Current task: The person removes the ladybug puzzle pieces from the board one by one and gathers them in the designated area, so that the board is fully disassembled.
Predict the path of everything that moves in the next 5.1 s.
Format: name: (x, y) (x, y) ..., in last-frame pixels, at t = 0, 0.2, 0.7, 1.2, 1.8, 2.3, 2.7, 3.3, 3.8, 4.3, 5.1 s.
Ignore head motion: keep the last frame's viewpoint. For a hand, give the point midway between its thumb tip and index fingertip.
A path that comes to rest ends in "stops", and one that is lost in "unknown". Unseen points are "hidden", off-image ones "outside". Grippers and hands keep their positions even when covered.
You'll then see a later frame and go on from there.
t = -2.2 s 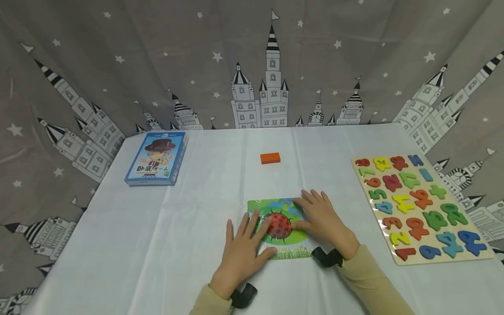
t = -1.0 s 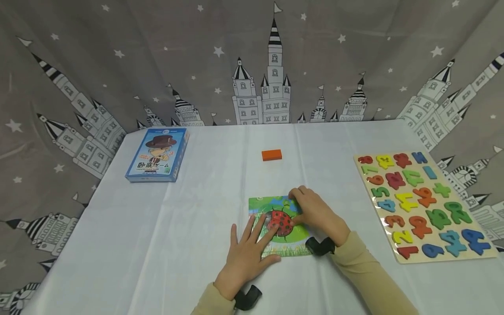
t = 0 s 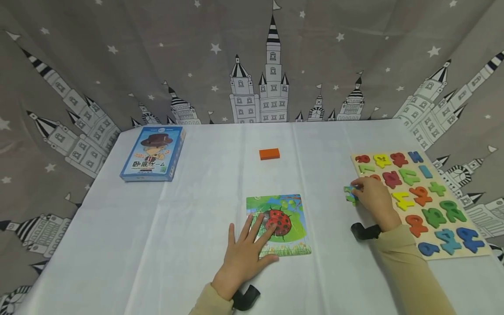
blue, green and red edge puzzle piece: (276, 206) (276, 206) (276, 206) (275, 206) (326, 194) stops
green corner puzzle piece with ladybug eye: (259, 205) (259, 205) (259, 205) (259, 205) (259, 205) (259, 205) (257, 207) (263, 202) (304, 193) stops
right hand: (342, 188) (328, 188) (275, 207) (276, 207) (329, 194) (286, 198) (255, 212) (261, 207) (301, 196) (293, 206) (283, 223)

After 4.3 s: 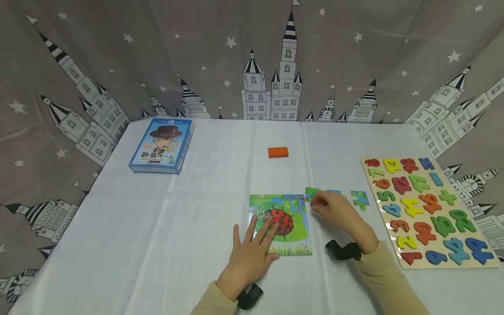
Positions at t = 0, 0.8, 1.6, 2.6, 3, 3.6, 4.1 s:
light green and red edge puzzle piece: (296, 224) (297, 223) (316, 216) (369, 220) stops
red black-spotted puzzle piece: (280, 223) (280, 223) (280, 223) (280, 223) (279, 220) (299, 217) (344, 219)
right hand: (302, 206) (291, 222) (314, 216) (285, 219) (276, 219) (298, 213) (339, 214)

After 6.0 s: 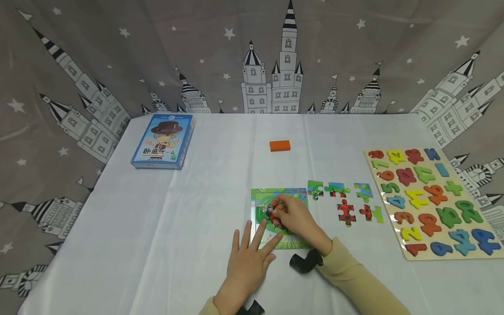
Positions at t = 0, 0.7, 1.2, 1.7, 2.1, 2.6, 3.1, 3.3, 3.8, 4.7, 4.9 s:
green puzzle piece with ladybug face: (266, 215) (266, 214) (266, 213) (295, 209) (318, 206) (320, 209) stops
light green corner puzzle piece with grass: (297, 240) (297, 240) (297, 240) (297, 240) (297, 240) (297, 240) (302, 237) (302, 237) (303, 237) (337, 230) (370, 234)

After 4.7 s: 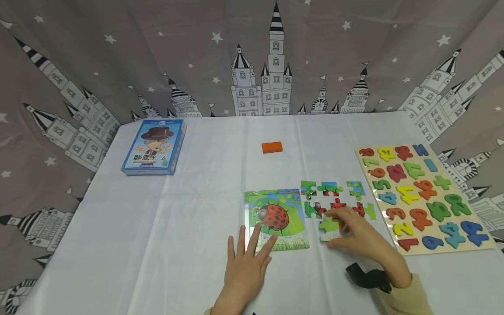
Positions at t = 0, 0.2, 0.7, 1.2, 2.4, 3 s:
light green corner puzzle piece with grass: (329, 229) (362, 232) (370, 233) stops
dark green edge puzzle piece with grass: (278, 240) (278, 240) (278, 240) (277, 240) (341, 235) (343, 234)
right hand: (315, 228) (345, 231) (314, 224) (273, 236) (333, 228) (259, 235)

